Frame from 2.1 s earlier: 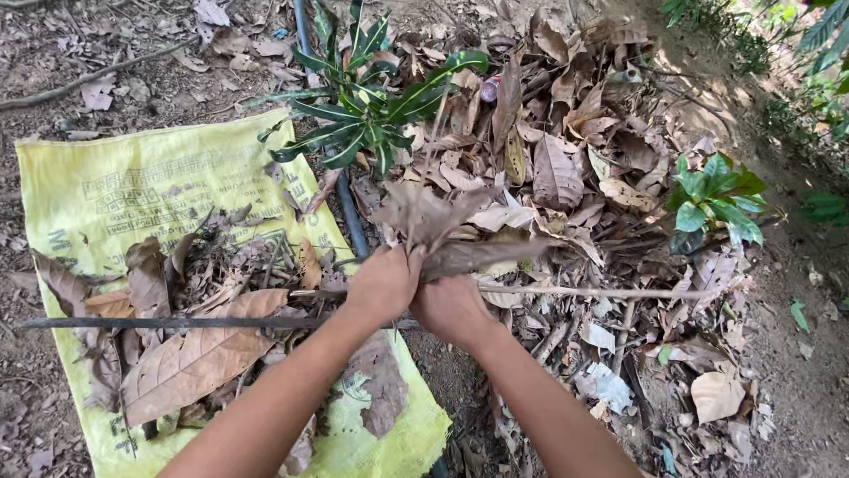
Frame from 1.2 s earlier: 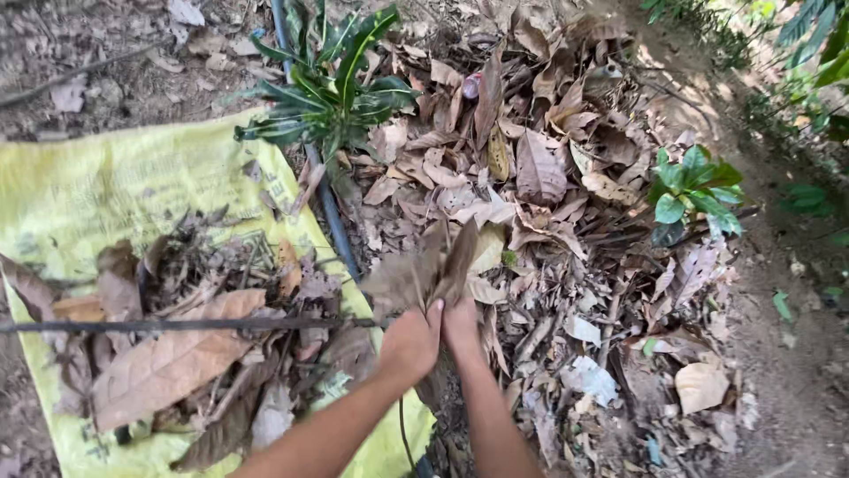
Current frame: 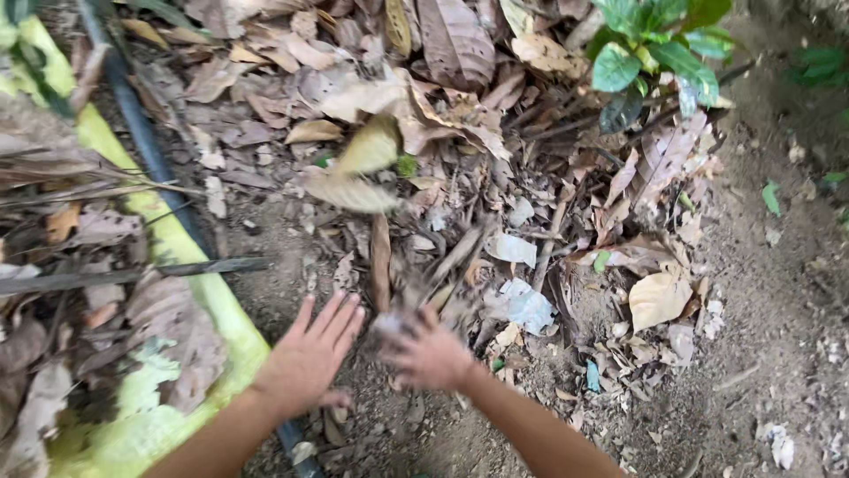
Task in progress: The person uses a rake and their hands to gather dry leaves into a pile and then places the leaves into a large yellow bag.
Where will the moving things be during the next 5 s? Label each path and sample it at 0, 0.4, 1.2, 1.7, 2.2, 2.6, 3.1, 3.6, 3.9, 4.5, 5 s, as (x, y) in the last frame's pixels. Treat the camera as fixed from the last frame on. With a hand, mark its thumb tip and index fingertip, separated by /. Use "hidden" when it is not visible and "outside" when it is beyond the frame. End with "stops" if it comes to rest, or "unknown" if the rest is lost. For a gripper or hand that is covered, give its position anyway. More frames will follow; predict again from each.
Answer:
bunch of dry leaf litter: hidden hidden hidden hidden hidden hidden (555, 219) (494, 203) (461, 173) outside outside
left hand: (351, 405)/(356, 306) (429, 284)/(435, 251) (508, 219)/(471, 175) (483, 224)/(456, 191) (527, 223)/(505, 178) (585, 388)/(614, 369) (465, 196)/(419, 160) (489, 226)/(439, 213) (457, 211)/(423, 188) outside (144, 338)/(194, 269)
right hand: (392, 393)/(358, 351) (499, 254)/(491, 235) (509, 221)/(517, 205) (636, 257)/(665, 259) (549, 219)/(551, 208) (633, 308)/(632, 311) (562, 253)/(580, 247) (471, 249)/(454, 239) (440, 225)/(424, 212) outside/(17, 104) (329, 252)/(287, 233)

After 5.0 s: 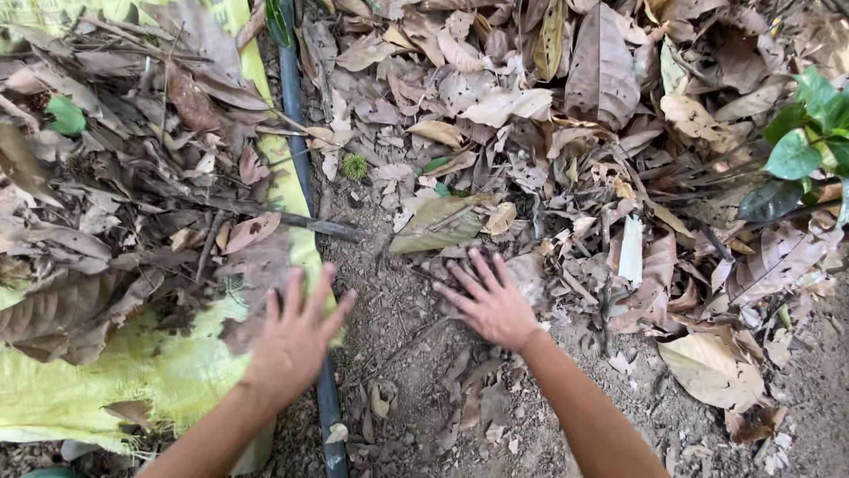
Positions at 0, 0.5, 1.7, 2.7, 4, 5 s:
yellow woven sack: (146, 252) (153, 219) (207, 188) stops
handful of leaf scraps and twigs: hidden hidden (585, 343) (610, 357) (209, 248) hidden
left hand: (290, 325)/(358, 282) (116, 225)/(154, 173) (506, 411)/(524, 357) (601, 366)/(575, 322) (410, 326)/(395, 284) (581, 327)/(569, 291)
right hand: (461, 319)/(435, 283) (499, 229)/(486, 191) (613, 375)/(615, 351) (622, 382)/(636, 377) (440, 417)/(435, 370) (673, 417)/(699, 416)

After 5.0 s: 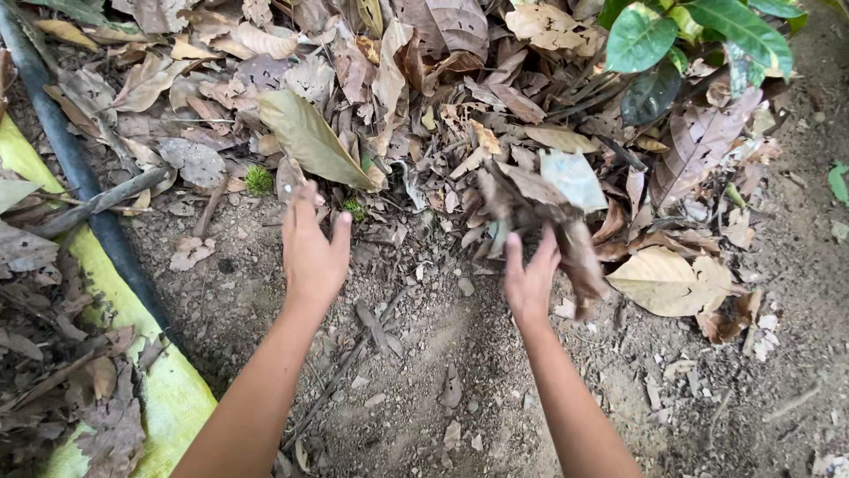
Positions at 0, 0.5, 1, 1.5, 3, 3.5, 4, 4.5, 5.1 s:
handful of dry and green leaves: (438, 206) (419, 187) (341, 201) outside outside outside hidden hidden hidden
long pale wooden stick: hidden hidden hidden outside (80, 289) hidden hidden hidden hidden
left hand: (343, 214)/(307, 182) (410, 219)/(363, 183) (338, 257)/(323, 206) outside outside outside (127, 325)/(85, 283) (358, 233)/(356, 197) (504, 140)/(433, 79)
right hand: (505, 242)/(540, 221) (440, 192)/(479, 189) (369, 231)/(371, 217) outside (322, 369)/(322, 371) outside (467, 222)/(524, 163) (446, 168)/(470, 134) (582, 227)/(606, 187)

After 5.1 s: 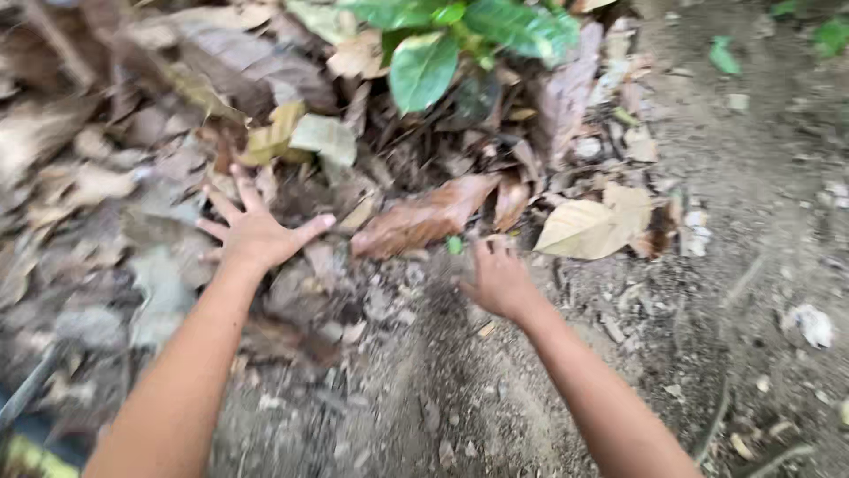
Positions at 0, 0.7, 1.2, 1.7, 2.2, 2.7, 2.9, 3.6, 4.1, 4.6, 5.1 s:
leaf bunch with large tan leaf: (584, 228) (529, 236) (477, 286) (522, 279) (451, 229) (392, 211) (389, 197) (352, 186) (268, 135) outside outside
left hand: (334, 228)/(246, 176) (303, 279)/(307, 271) (355, 287)/(314, 285) (364, 282)/(325, 276) (336, 206)/(288, 159) (335, 205)/(267, 211) (369, 220)/(312, 211) (350, 202)/(309, 197) (312, 190)/(300, 173) outside outside
right hand: (453, 283)/(472, 231) (588, 235)/(630, 214) (540, 208)/(560, 175) (665, 211)/(693, 196) (525, 192)/(545, 178) (442, 216)/(476, 203) (430, 219)/(468, 206) (411, 216)/(422, 218) (330, 195)/(329, 192) outside outside

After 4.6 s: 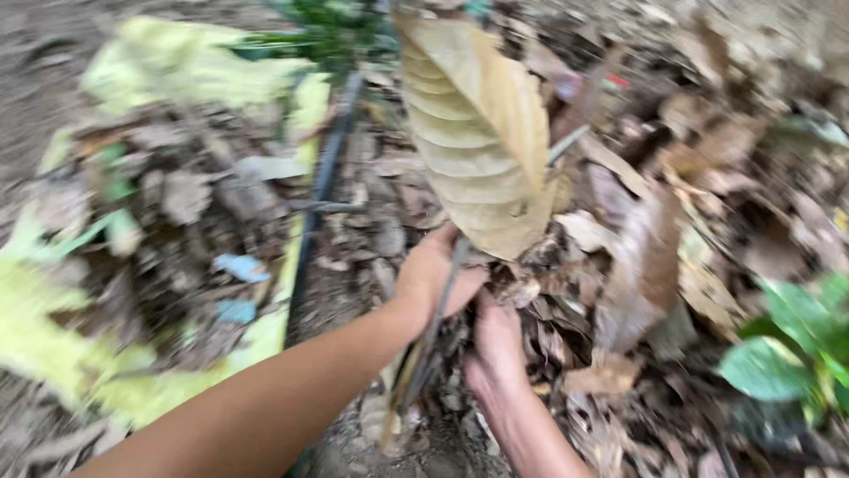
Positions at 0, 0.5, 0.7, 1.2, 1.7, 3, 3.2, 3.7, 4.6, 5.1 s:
leaf bunch with large tan leaf: (478, 173) (28, 139) (25, 59) (81, 60) outside stops
bunch of broad brown leaves and sticks: hidden hidden hidden hidden hidden (601, 294) (590, 315) (589, 310) (219, 77) (185, 63)
left hand: (482, 272)/(472, 226) (184, 168)/(188, 148) (152, 89)/(179, 90) (151, 118)/(114, 134) (249, 230)/(236, 219) (520, 244)/(504, 220) (553, 277)/(528, 241) (564, 296)/(557, 265) (118, 57)/(131, 41) (110, 60)/(77, 71)
right hand: (477, 284)/(465, 272) (214, 191)/(215, 172) (187, 107)/(197, 79) (259, 108)/(277, 76) (434, 408)/(402, 351) (642, 357)/(658, 371) (608, 347)/(612, 352) (592, 320)/(576, 313) (170, 39)/(197, 18) (175, 92)/(178, 47)

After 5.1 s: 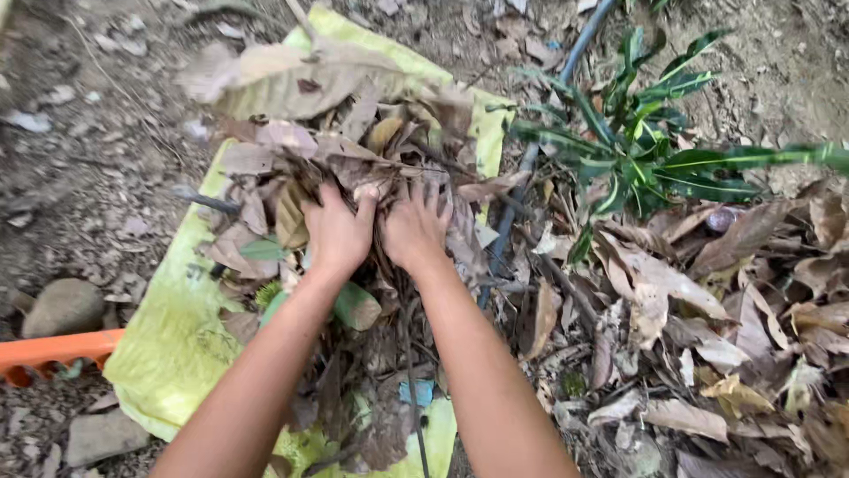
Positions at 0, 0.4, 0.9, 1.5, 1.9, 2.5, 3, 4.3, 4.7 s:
bunch of broad brown leaves and sticks: (371, 159) (348, 180) (362, 176) (362, 176) (362, 176) (362, 176) (362, 176) hidden hidden
bunch of curled dry leaves: hidden hidden hidden hidden hidden hidden (529, 272) (590, 333) (617, 319)
left hand: (375, 192)/(331, 185) (437, 305)/(442, 268) (495, 338)/(487, 331) (497, 317)/(517, 300) (484, 327)/(501, 308) (505, 343)/(502, 280) (488, 308)/(489, 296) (594, 347)/(550, 316) (616, 341)/(593, 312)
right hand: (392, 210)/(409, 175) (476, 292)/(493, 260) (517, 379)/(506, 400) (562, 304)/(553, 305) (518, 199)/(540, 155) (553, 406)/(552, 348) (499, 238)/(512, 195) (586, 349)/(598, 347) (610, 350)/(624, 341)

